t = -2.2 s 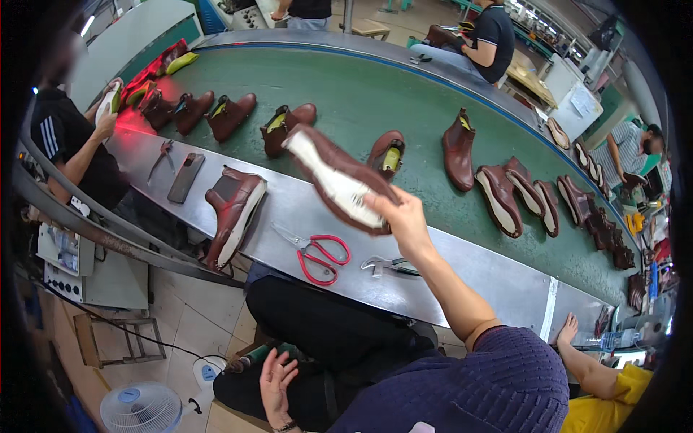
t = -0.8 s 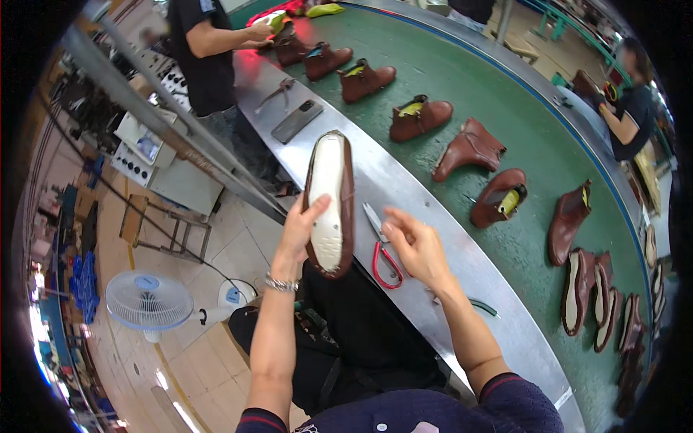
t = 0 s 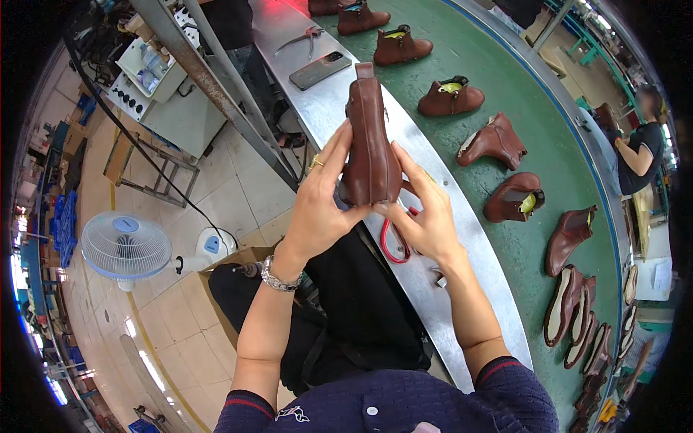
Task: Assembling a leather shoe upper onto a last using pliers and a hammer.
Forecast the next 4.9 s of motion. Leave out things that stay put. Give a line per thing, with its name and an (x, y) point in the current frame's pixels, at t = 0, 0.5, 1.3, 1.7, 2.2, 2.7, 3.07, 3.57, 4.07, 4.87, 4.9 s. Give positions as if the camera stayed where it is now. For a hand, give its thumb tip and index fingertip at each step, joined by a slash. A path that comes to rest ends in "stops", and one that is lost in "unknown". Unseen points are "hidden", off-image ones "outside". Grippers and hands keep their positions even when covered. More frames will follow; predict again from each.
brown leather ankle boot with white insole: (369, 143) (380, 164) (359, 150) (368, 139) (214, 313) (254, 308) (272, 302) (268, 303) (268, 303) (274, 301) (273, 299)
green-handled lasting pliers: (442, 281) (442, 281) (442, 281) (442, 281) (442, 281) (415, 306) (270, 279) (247, 271) (250, 270) (207, 259) (209, 244)
left hand: (375, 206)/(347, 125) (376, 219)/(365, 155) (369, 204)/(344, 131) (375, 204)/(346, 124) (177, 331)/(193, 307) (223, 291)/(247, 283) (240, 288)/(247, 273) (226, 269)/(224, 253) stops
right hand: (380, 206)/(397, 146) (390, 195)/(367, 148) (370, 177)/(400, 104) (386, 163)/(402, 105) (449, 301)/(464, 263) (416, 313)/(413, 284) (290, 308)/(271, 257) (260, 286)/(246, 251) (272, 286)/(245, 254) (231, 270)/(190, 243) (232, 270)/(191, 242)

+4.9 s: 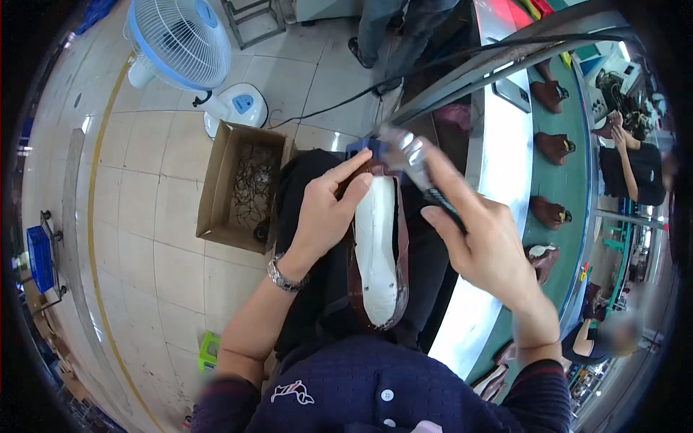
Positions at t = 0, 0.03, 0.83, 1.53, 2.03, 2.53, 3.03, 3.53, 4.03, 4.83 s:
brown leather ankle boot with white insole: (378, 247) (380, 246) (374, 254) (369, 255) (407, 241) (432, 191) (432, 194) (439, 198) (431, 190) (427, 189)
green-handled lasting pliers: (423, 179) (448, 172) (494, 200) (502, 190) (502, 190) (507, 194) (489, 220) (475, 219) (515, 186) (509, 195)
left hand: (366, 179)/(366, 158) (368, 180)/(369, 158) (368, 175)/(370, 156) (357, 259)/(328, 271) (412, 270)/(381, 275) (454, 178)/(448, 158) (457, 182)/(445, 149) (427, 220)/(458, 177) (426, 219)/(451, 182) (425, 217)/(450, 182)
right hand: (433, 214)/(429, 146) (431, 214)/(432, 147) (481, 211)/(503, 187) (477, 276)/(491, 276) (503, 240)/(516, 235) (505, 186)/(512, 183) (488, 226)/(485, 180) (470, 240)/(483, 202) (498, 209)/(517, 171) (488, 214)/(502, 181)

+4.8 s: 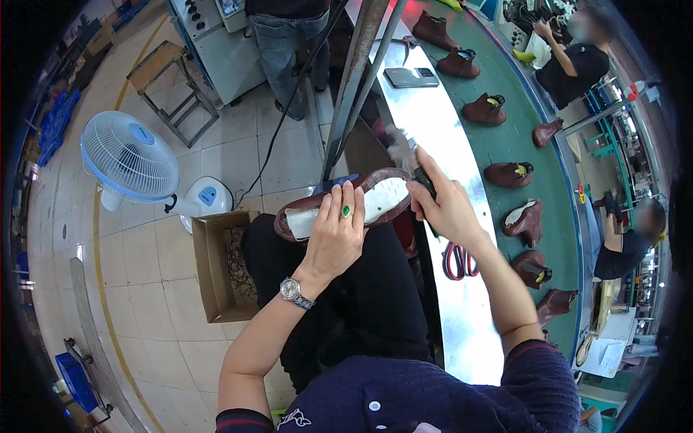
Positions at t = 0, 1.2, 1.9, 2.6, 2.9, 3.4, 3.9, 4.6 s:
brown leather ankle boot with white insole: (346, 206) (341, 207) (348, 205) (336, 206) (335, 205) (341, 240) (309, 273) (312, 271)
green-handled lasting pliers: (416, 171) (390, 180) (383, 228) (348, 202) (332, 202) (387, 213) (319, 289) (325, 300)
left hand: (360, 229)/(359, 190) (362, 226)/(357, 192) (330, 238)/(332, 193) (315, 235)/(311, 189) (302, 237)/(303, 194) (322, 266)/(291, 211) (289, 289)/(290, 292) (289, 263)/(297, 240)
right hand: (409, 198)/(409, 163) (392, 212)/(388, 168) (386, 245)/(375, 214) (363, 226)/(353, 182) (348, 226)/(338, 181) (394, 228)/(389, 198) (350, 303)/(313, 270) (363, 309)/(319, 284)

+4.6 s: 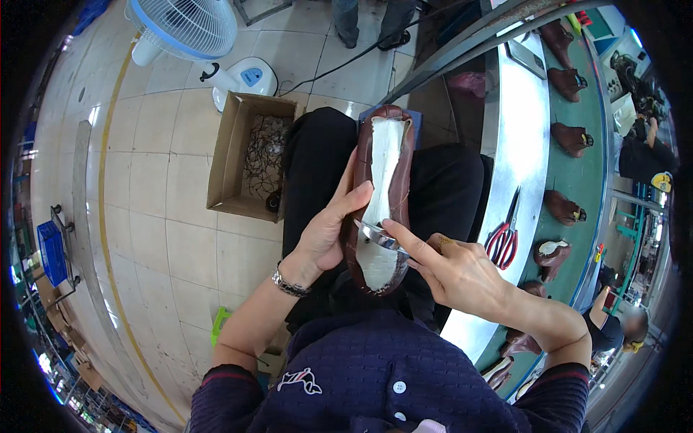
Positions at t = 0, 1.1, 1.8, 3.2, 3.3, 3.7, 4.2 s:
brown leather ankle boot with white insole: (380, 200) (371, 205) (364, 201) (372, 196) (375, 196) (368, 197) (368, 196)
green-handled lasting pliers: (392, 242) (391, 154) (386, 180) (364, 225) (365, 224) (359, 272) (402, 251)
left hand: (366, 181)/(369, 156) (377, 184)/(367, 147) (362, 207)/(359, 158) (337, 227)/(367, 206) (335, 222)/(379, 218) (370, 269)/(375, 239) (359, 218)/(350, 180)
right hand: (419, 265)/(392, 220) (413, 177)/(385, 122) (415, 211)/(392, 158) (389, 237)/(351, 202) (392, 240)/(355, 203) (391, 276)/(340, 264) (425, 271)/(408, 236)

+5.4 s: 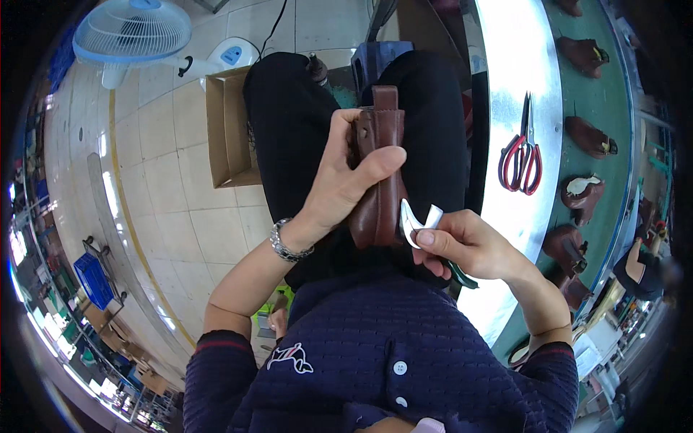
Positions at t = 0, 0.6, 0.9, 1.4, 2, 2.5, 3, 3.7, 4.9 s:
brown leather ankle boot with white insole: (379, 179) (388, 194) (373, 181) (374, 172) (374, 188) (373, 161) (374, 181) (368, 134) (370, 169)
green-handled lasting pliers: (430, 245) (424, 254) (414, 237) (423, 231) (415, 236) (417, 221) (424, 240) (457, 139) (519, 84)
left hand: (400, 154)/(378, 121) (410, 191)/(389, 156) (392, 155)/(377, 140) (375, 133)/(376, 131) (388, 158)/(375, 145) (374, 116)/(372, 125) (375, 139)/(373, 143) (357, 82)/(373, 98) (374, 130)/(367, 132)
right hand: (417, 233)/(423, 265) (406, 266)/(433, 271) (394, 243)/(438, 261) (406, 205)/(430, 255) (391, 240)/(429, 270) (403, 193)/(416, 243) (398, 209)/(433, 256) (433, 116)/(448, 153) (374, 210)/(389, 184)

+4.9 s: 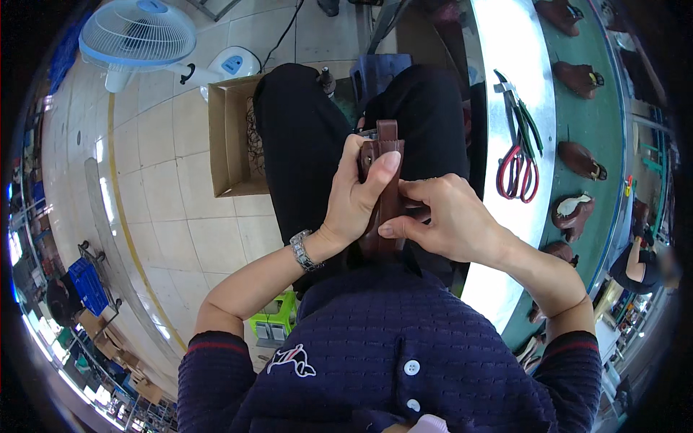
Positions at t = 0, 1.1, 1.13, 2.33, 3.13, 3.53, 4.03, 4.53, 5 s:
brown leather ankle boot with white insole: (383, 193) (379, 184) (378, 184) (561, 146) (590, 134) stops
brown leather ankle boot on a yellow last: (560, 254) (560, 254) (560, 254) (560, 254) (560, 254) (563, 264) (498, 163) (430, 144) (390, 124)
left hand: (391, 159)/(381, 158) (358, 143)/(382, 121) (348, 137)/(382, 119) (427, 58)/(441, 64) (427, 86)/(439, 93) (494, 155)/(500, 140) (471, 193)/(517, 113) (420, 206)/(421, 113) (406, 202)/(378, 98)
right hand: (389, 233)/(401, 207) (376, 248)/(403, 181) (375, 250)/(402, 182) (550, 193)/(567, 170) (556, 277)/(563, 285) (587, 279)/(582, 282) (614, 148)/(598, 163) (503, 84)/(486, 94) (506, 141)/(522, 122)

